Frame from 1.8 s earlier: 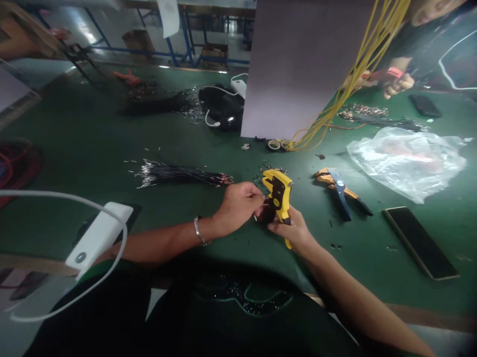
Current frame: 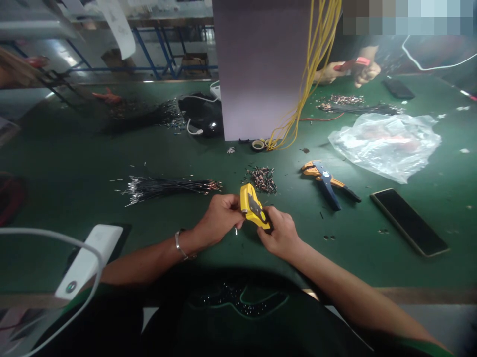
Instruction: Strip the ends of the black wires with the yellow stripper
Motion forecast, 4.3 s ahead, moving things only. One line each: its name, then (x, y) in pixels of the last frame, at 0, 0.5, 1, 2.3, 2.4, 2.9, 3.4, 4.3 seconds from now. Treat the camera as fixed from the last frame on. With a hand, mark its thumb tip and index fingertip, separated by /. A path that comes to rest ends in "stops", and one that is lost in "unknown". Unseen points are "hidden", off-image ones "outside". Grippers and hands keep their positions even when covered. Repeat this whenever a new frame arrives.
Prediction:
yellow wire stripper: (254, 207) (258, 202) (265, 200) (264, 206) (263, 207) (264, 207) (261, 209) (256, 206)
short black wire: (237, 220) (238, 215) (239, 195) (236, 192) stops
left hand: (242, 218)/(247, 217) (249, 208)/(250, 210) (241, 196)/(244, 194) (232, 194)/(238, 195) (232, 194)/(237, 196) (232, 196)/(237, 198) (233, 195)/(238, 197) (233, 192)/(237, 193)
right hand: (262, 226)/(260, 217) (264, 221)/(263, 217) (260, 226)/(258, 216) (263, 239)/(254, 226) (262, 240)/(254, 228) (260, 239)/(258, 233) (255, 236)/(257, 230) (254, 233)/(256, 226)

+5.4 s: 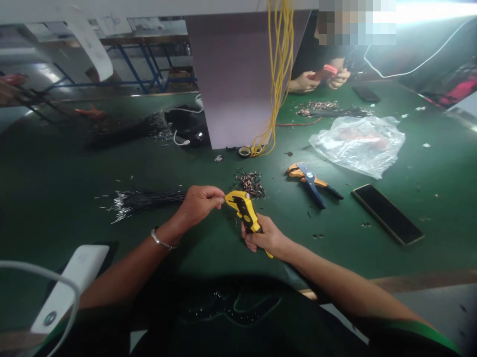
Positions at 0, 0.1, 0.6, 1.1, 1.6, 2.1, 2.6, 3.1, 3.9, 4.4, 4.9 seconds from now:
yellow wire stripper: (245, 211) (246, 211) (245, 211) (244, 210) (249, 213) (247, 213) (247, 211) (252, 204) (249, 211) stops

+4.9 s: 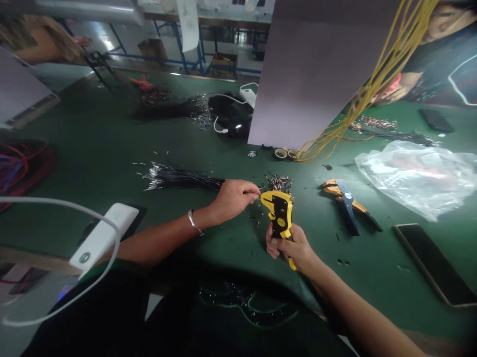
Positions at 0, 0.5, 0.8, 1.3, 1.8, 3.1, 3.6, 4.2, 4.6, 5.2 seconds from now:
yellow wire stripper: (280, 216) (279, 213) (280, 213) (287, 211) (287, 209) (288, 209) (285, 210) (287, 209) (286, 210) (275, 216)
short black wire: (259, 193) (259, 193) (260, 192) (260, 191) (260, 190) (261, 193) (260, 191) (266, 208) (271, 215) (261, 215)
left hand: (254, 195)/(260, 198) (255, 194)/(261, 197) (253, 193)/(259, 196) (253, 193)/(257, 195) (256, 193)/(260, 194) (261, 197)/(262, 197) (258, 193)/(260, 196) (265, 208)/(264, 213) (276, 216)/(272, 221) (273, 224)/(275, 221)
right hand: (270, 241)/(273, 235) (270, 238)/(273, 232) (270, 238)/(273, 231) (274, 238)/(274, 228) (279, 238)/(275, 226) (279, 239)/(274, 226) (274, 241)/(270, 226) (274, 237)/(271, 225) (272, 237)/(271, 229) (280, 236)/(278, 217)

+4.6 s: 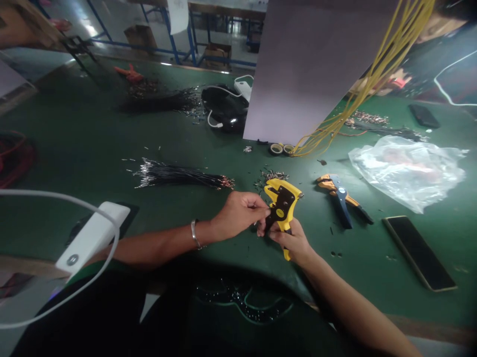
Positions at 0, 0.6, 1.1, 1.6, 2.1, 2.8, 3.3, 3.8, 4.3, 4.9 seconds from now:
yellow wire stripper: (282, 206) (271, 212) (270, 212) (269, 212) (271, 209) (288, 206) (287, 208) (285, 211) (284, 212) (279, 209)
short black wire: (267, 211) (257, 211) (257, 211) (256, 211) (258, 211) (259, 188) (257, 191) (258, 194) (258, 194) (253, 193)
left hand: (272, 212)/(268, 217) (269, 220)/(271, 218) (267, 223)/(268, 221) (263, 224)/(269, 222) (263, 214)/(263, 219) (257, 192)/(260, 194) (256, 193)/(256, 195) stops
right hand: (268, 233)/(267, 225) (276, 232)/(274, 213) (274, 233)/(273, 216) (274, 233)/(274, 221) (274, 232)/(273, 219) (281, 241)/(272, 226) (286, 247)/(272, 228) (279, 243)/(271, 233) (275, 242)/(273, 235) (272, 239)/(273, 235)

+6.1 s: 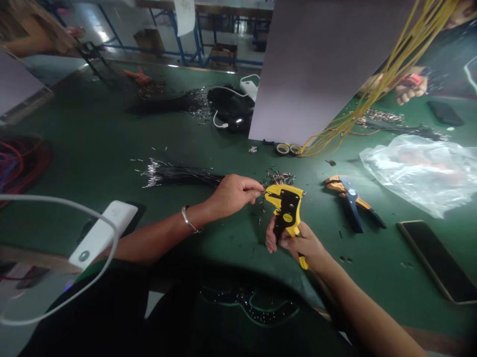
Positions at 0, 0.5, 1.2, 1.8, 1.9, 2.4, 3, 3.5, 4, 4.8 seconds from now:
yellow wire stripper: (288, 211) (287, 213) (286, 213) (290, 206) (290, 207) (284, 207) (275, 213) (273, 214) stops
short black wire: (265, 191) (263, 193) (262, 193) (261, 194) (264, 197) (270, 210) (263, 215) (261, 214) (261, 213) (256, 212)
left hand: (259, 192)/(265, 194) (258, 195)/(262, 198) (258, 195)/(262, 198) (258, 195)/(260, 203) (259, 197)/(261, 206) (264, 210)/(264, 222) (266, 219)/(267, 228) (271, 223)/(273, 227) (272, 222)/(270, 226) (260, 223)/(265, 223)
right hand: (280, 244)/(275, 235) (277, 244)/(276, 237) (276, 243)/(277, 235) (282, 239)/(276, 222) (279, 238)/(274, 221) (273, 237)/(273, 229) (278, 236)/(277, 218) (278, 236)/(276, 220) (278, 234)/(276, 223) (278, 234)/(277, 227)

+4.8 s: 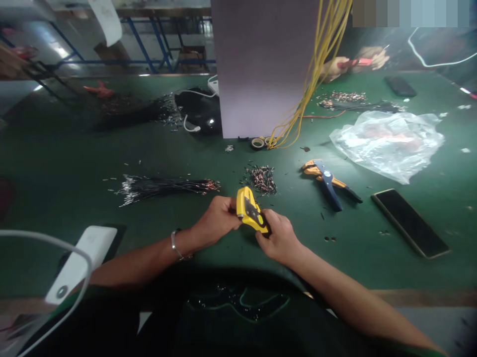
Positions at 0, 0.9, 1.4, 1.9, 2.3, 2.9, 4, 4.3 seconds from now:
yellow wire stripper: (252, 210) (257, 209) (255, 208) (254, 206) (255, 206) (263, 199) (261, 207) (260, 206)
short black wire: (236, 212) (249, 211) (246, 211) (245, 210) (246, 212) (243, 211) (247, 213) (247, 213)
left hand: (241, 223)/(246, 222) (250, 216)/(249, 219) (249, 215)/(250, 215) (247, 213)/(246, 213) (247, 213)/(247, 212) (246, 208)/(243, 210) (252, 215)/(246, 215) (251, 216)/(246, 216)
right hand: (263, 230)/(260, 223) (259, 233)/(256, 228) (258, 236)/(255, 226) (258, 235)/(254, 224) (259, 236)/(255, 227) (264, 230)/(259, 219) (251, 231)/(255, 227) (251, 232)/(256, 227)

